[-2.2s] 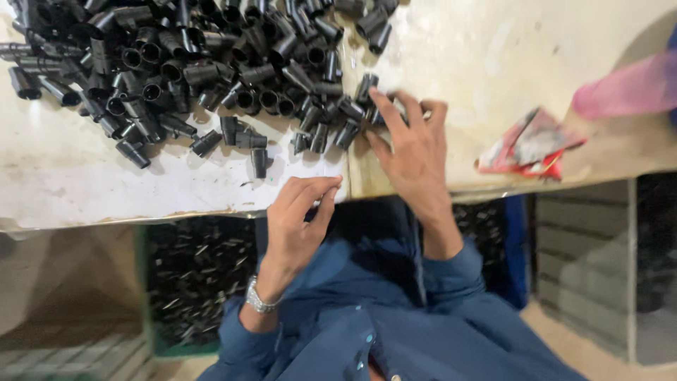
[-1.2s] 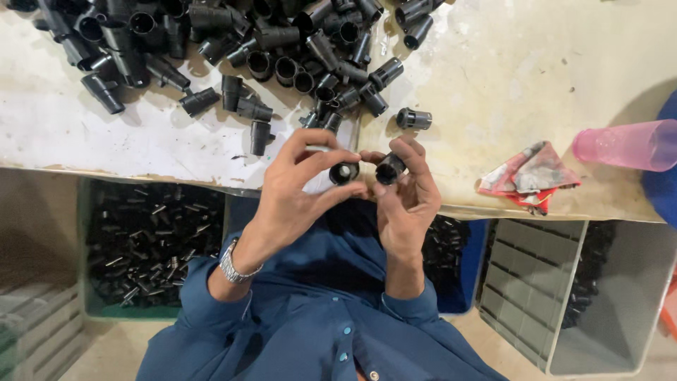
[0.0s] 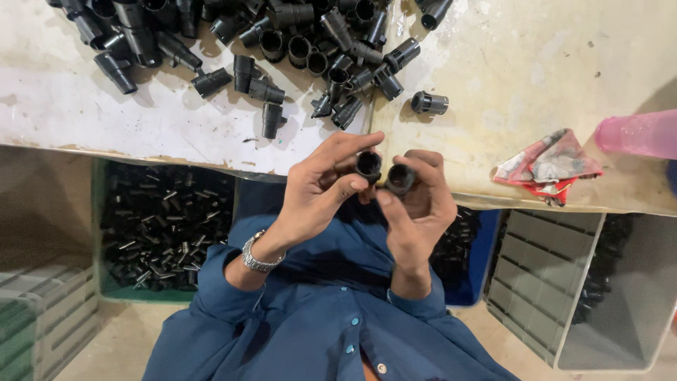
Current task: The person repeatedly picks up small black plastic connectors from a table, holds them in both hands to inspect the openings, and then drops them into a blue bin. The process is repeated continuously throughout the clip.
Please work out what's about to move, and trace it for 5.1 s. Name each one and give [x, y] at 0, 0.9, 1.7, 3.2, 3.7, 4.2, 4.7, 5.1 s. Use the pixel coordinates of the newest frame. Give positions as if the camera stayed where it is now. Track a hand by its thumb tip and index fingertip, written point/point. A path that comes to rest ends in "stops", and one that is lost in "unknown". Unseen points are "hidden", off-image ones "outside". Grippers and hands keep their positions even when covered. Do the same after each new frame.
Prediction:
black plastic connector: [368, 165] [375, 179] [365, 176] [377, 194] [466, 253] hidden hidden hidden
black plastic connector: [400, 178] [401, 178] [389, 187] [392, 205] [478, 263] hidden hidden hidden
black slotted plastic connector: [429, 104] [429, 104] [429, 104] [429, 104] [429, 104] [440, 112] [435, 125] [387, 176]
black plastic connector: [402, 54] [402, 54] [402, 54] [402, 54] [402, 54] [387, 79] [370, 107] [329, 157]
left hand: [366, 184]/[375, 137] [375, 196]/[390, 157] [371, 197]/[376, 161] [377, 215]/[393, 171] [420, 228]/[447, 201] [431, 92]/[454, 55] [396, 134]/[410, 98] [341, 179]/[345, 138]
right hand: [377, 189]/[395, 160] [376, 191]/[403, 161] [368, 197]/[394, 161] [372, 206]/[391, 181] [462, 267]/[489, 247] [419, 150]/[443, 93] [428, 137]/[464, 120] [388, 197]/[400, 168]

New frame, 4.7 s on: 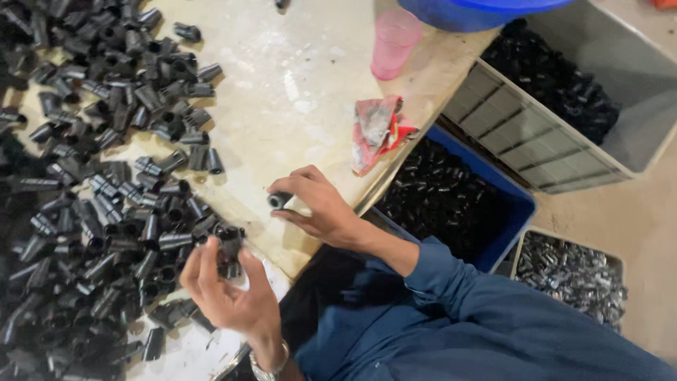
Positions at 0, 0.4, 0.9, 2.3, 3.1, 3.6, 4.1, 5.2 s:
black slotted plastic connector: [280, 198] [286, 261] [297, 274] [295, 274] [296, 279] [296, 289] [402, 274] hidden
black plastic connector: [228, 246] [257, 288] [270, 281] [272, 285] [271, 294] [279, 285] [382, 266] hidden
left hand: [242, 250]/[209, 239] [261, 300]/[237, 277] [264, 299]/[245, 279] [249, 307]/[253, 276] [246, 310]/[255, 284] [269, 298]/[247, 262] [338, 294]/[321, 258] [223, 319]/[209, 311]
right hand: [276, 216]/[272, 189] [285, 280]/[273, 257] [289, 292]/[276, 266] [287, 281]/[268, 263] [287, 285]/[271, 262] [277, 295]/[262, 277] [385, 270]/[375, 248] [230, 269]/[196, 254]

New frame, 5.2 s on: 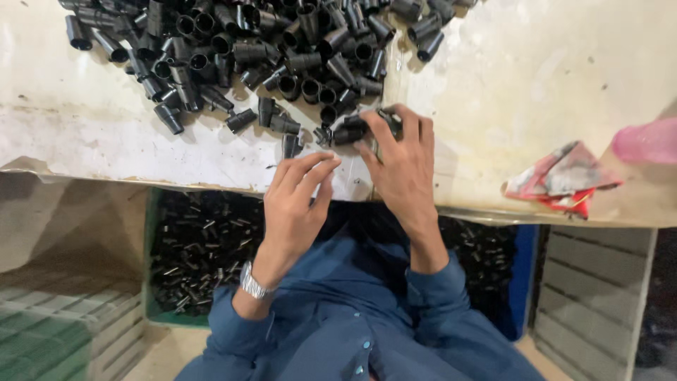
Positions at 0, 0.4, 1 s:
black slotted plastic connector: [388, 122] [386, 121] [405, 122]
black plastic connector: [348, 134] [348, 134] [330, 138]
left hand: [328, 176]/[334, 161] [337, 131]/[330, 100] [339, 137]/[339, 122]
right hand: [360, 146]/[364, 110] [379, 135]/[384, 109] [403, 138]/[433, 113]

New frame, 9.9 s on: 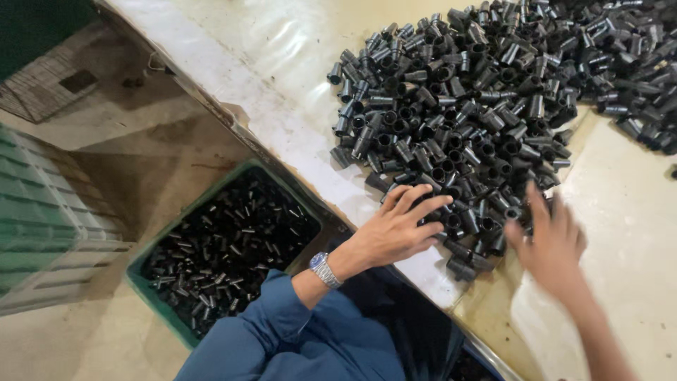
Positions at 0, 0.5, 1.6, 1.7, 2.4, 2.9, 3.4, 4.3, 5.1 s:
black plastic connector with side loop: hidden hidden [433, 228] [434, 227] [463, 291] [487, 336] [485, 323] [473, 313] [486, 341]
black plastic connector with side loop: hidden hidden hidden hidden [521, 343] [513, 353] [504, 341] [505, 347] [505, 353]
left hand: [431, 243]/[437, 230] [438, 250]/[454, 235] [425, 223]/[434, 214] [427, 221]/[435, 215] [455, 296]/[467, 280] [475, 336]/[488, 325] [477, 332]/[492, 316] [466, 298]/[482, 319] [477, 350]/[490, 332]
right hand: [502, 220]/[530, 174] [475, 270]/[502, 240] [481, 293]/[495, 272] [479, 293]/[494, 271] [503, 345]/[534, 334] [490, 351]/[530, 350] [484, 340]/[521, 335] [489, 347]/[521, 340] [500, 364]/[509, 339]

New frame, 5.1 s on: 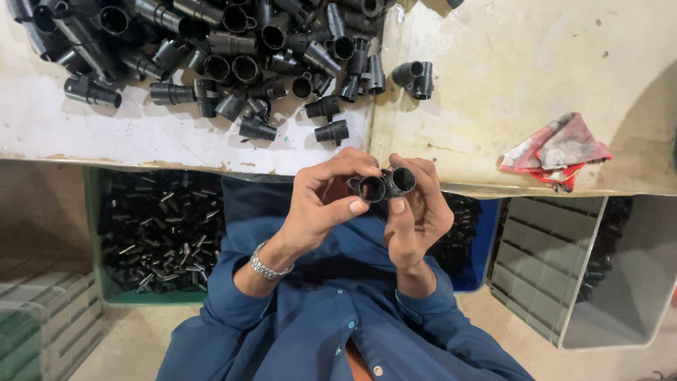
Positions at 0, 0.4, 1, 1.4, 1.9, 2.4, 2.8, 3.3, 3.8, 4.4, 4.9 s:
black plastic connector with side loop: [370, 188] [377, 191] [382, 202] [374, 195] [371, 200] [377, 196] [392, 227] [389, 253] [378, 231] [361, 194] [366, 171]
black plastic connector with side loop: [400, 181] [408, 179] [413, 187] [402, 194] [392, 219] [395, 225] [418, 242] [422, 260] hidden hidden hidden
left hand: [364, 206]/[372, 175] [373, 211]/[378, 172] [378, 214]/[375, 183] [366, 206]/[370, 172] [363, 208]/[380, 168] [369, 206]/[371, 175] [379, 232]/[376, 213] [372, 259]/[381, 264] [402, 269]/[420, 269] [368, 212]/[365, 184] [376, 191]/[363, 155]
right hand: [398, 198]/[401, 162] [408, 190]/[410, 156] [410, 200]/[416, 168] [393, 201]/[412, 175] [379, 215]/[412, 202] [380, 216]/[413, 205] [397, 242]/[427, 225] [410, 273]/[430, 250] outside [384, 174]/[342, 186] [375, 188]/[359, 193]

